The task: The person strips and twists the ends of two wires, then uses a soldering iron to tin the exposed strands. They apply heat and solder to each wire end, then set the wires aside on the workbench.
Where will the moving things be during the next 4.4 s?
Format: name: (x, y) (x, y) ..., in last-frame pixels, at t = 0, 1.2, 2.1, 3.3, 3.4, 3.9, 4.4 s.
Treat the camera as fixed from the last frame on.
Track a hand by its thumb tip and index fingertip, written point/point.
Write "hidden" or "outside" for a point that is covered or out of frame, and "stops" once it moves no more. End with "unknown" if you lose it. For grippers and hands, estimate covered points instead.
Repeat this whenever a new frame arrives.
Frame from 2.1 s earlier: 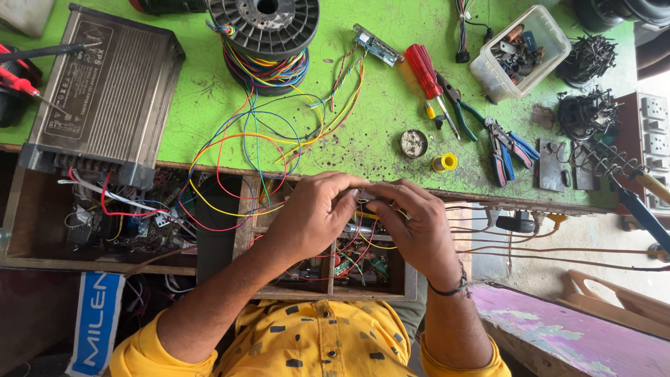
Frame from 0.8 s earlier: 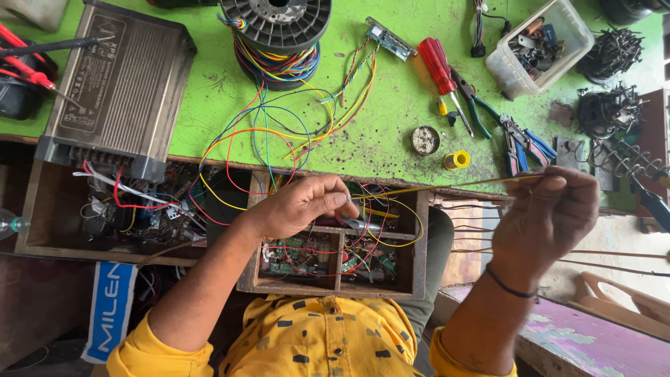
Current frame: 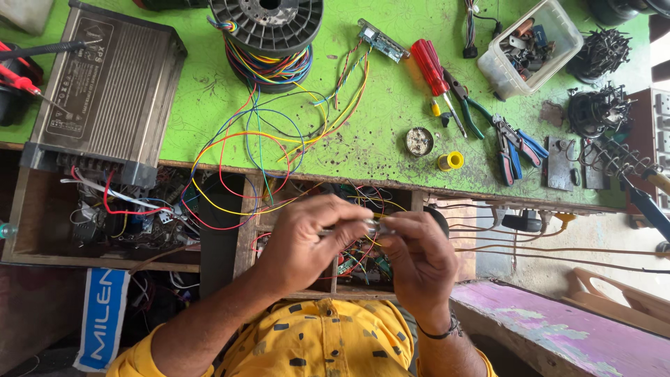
yellow and black wire pair with silver plug: (375, 227) (380, 239) (366, 229) (363, 207) (361, 203) (364, 224) (364, 227)
left hand: (366, 230)/(369, 215) (370, 246)/(377, 229) (357, 235)/(356, 222) (356, 214)/(357, 201) (353, 203)/(348, 193) (349, 213)/(342, 205) (351, 232)/(357, 214)
right hand: (385, 240)/(387, 225) (383, 235)/(382, 232) (367, 233)/(373, 215) (366, 206)/(369, 197) (371, 198)/(374, 184) (367, 210)/(358, 210) (369, 213)/(360, 230)

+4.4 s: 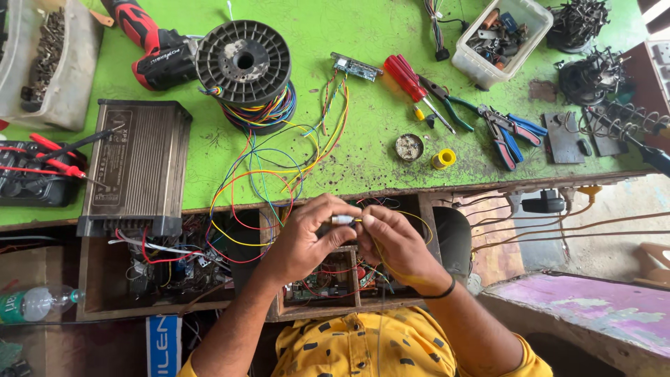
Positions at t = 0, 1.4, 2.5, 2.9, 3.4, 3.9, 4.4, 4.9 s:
yellow and black wire pair with silver plug: (366, 228) (359, 221) (365, 226) (361, 222) (350, 220) (370, 240) (362, 223) (370, 229)
left hand: (354, 235)/(357, 216) (355, 219)/(354, 212) (363, 229)/(362, 225) (358, 224)/(354, 222) (346, 209)/(342, 209) (365, 238)/(364, 225) (363, 227)/(360, 219) (368, 239)/(360, 227)
right hand: (370, 215)/(365, 232) (361, 240)/(373, 225) (374, 232)/(370, 233) (365, 249)/(373, 218) (370, 255)/(378, 241) (379, 230)/(361, 238) (372, 233)/(370, 222) (389, 234)/(381, 223)

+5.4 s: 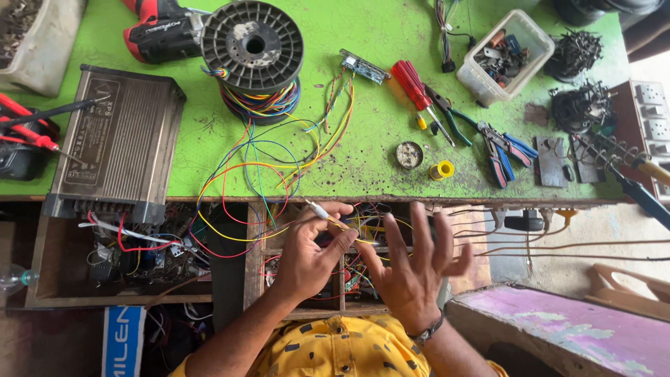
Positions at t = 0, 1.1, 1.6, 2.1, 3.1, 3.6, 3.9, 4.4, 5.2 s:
left hand: (353, 234)/(347, 234) (340, 233)/(339, 233) (362, 231)/(358, 232) (362, 228)/(358, 226) (353, 234)/(357, 232) (357, 245)/(344, 247) (357, 236)/(347, 240) (360, 251)/(360, 250) (339, 231)/(338, 233)
right hand: (359, 242)/(385, 218) (392, 239)/(386, 240) (364, 243)/(378, 226) (370, 243)/(371, 228) (378, 239)/(370, 254) (375, 243)/(375, 239) (380, 250)/(411, 232) (368, 243)/(352, 246) (400, 231)/(408, 216)

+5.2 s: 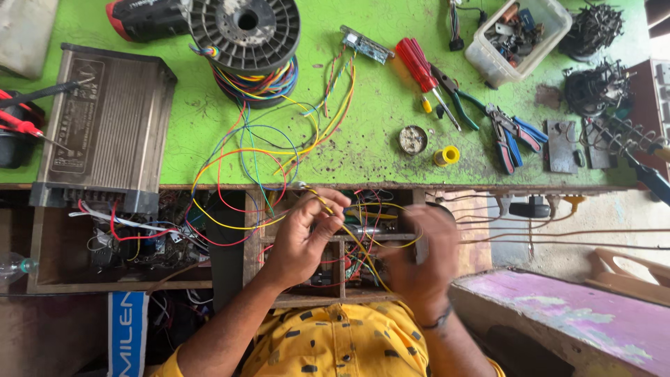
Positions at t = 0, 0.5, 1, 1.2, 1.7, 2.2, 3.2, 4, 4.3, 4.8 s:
yellow and black wire pair with silver plug: (348, 230) (352, 228) (353, 233) (348, 224) (354, 207) (356, 175) (360, 182) (356, 184) stops
left hand: (340, 218)/(339, 220) (356, 233)/(354, 226) (354, 230)/(351, 229) (356, 232)/(349, 227) (362, 215)/(358, 212) (367, 185)/(357, 180) (372, 201)/(371, 193) (367, 196)/(363, 196) (362, 190)/(355, 189) (366, 203)/(362, 198)
right hand: (403, 219)/(412, 203) (365, 235)/(355, 235) (370, 234)/(358, 231) (365, 244)/(366, 231) (369, 229)/(375, 214) (372, 199)/(373, 187) (382, 194)/(376, 207) (366, 216)/(363, 194) (360, 214)/(371, 194) (376, 215)/(378, 202)

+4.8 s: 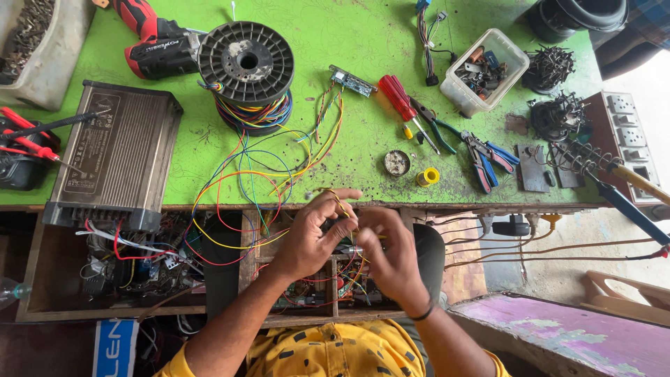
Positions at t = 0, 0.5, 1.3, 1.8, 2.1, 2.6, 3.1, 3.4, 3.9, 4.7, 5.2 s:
left hand: (356, 223)/(352, 219) (361, 233)/(358, 226) (357, 228)/(355, 225) (352, 227)/(350, 222) (359, 236)/(356, 235) (364, 252)/(357, 244) (357, 230)/(352, 227) (359, 241)/(358, 234) (355, 227)/(357, 226) stops
right hand: (366, 235)/(368, 223) (368, 231)/(354, 229) (360, 239)/(362, 235) (369, 236)/(375, 227) (362, 243)/(356, 241) (373, 242)/(360, 252) (359, 245)/(366, 234) (368, 234)/(360, 248) (370, 228)/(362, 242) (375, 234)/(369, 231) (364, 238)/(368, 231)

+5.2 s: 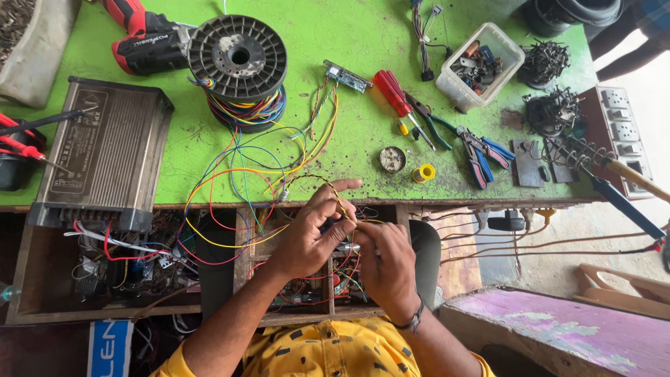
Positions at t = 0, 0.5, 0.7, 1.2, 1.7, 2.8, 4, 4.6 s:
yellow and black wire pair with silver plug: (337, 197) (334, 196) (332, 193) (379, 184) (411, 132) (410, 122) stops
red and yellow wire pair: (325, 141) (325, 141) (325, 141) (325, 141) (326, 123) (352, 229) (330, 226) (339, 232)
blue and pink wire stripper: (476, 159) (476, 159) (476, 159) (476, 159) (476, 159) (476, 159) (490, 142) (397, 212)
left hand: (353, 225)/(351, 221) (351, 218)/(352, 210) (354, 218)/(356, 215) (333, 194)/(337, 193) (344, 125)/(326, 114) (349, 238)/(339, 222) (340, 209)/(340, 218) (363, 231)/(368, 225)
right hand: (359, 236)/(363, 229) (353, 237)/(372, 213) (362, 230)/(361, 216) (445, 198)/(442, 192) (474, 127)/(473, 130) (367, 217)/(353, 218) (480, 136)/(495, 128) (382, 228)/(383, 216)

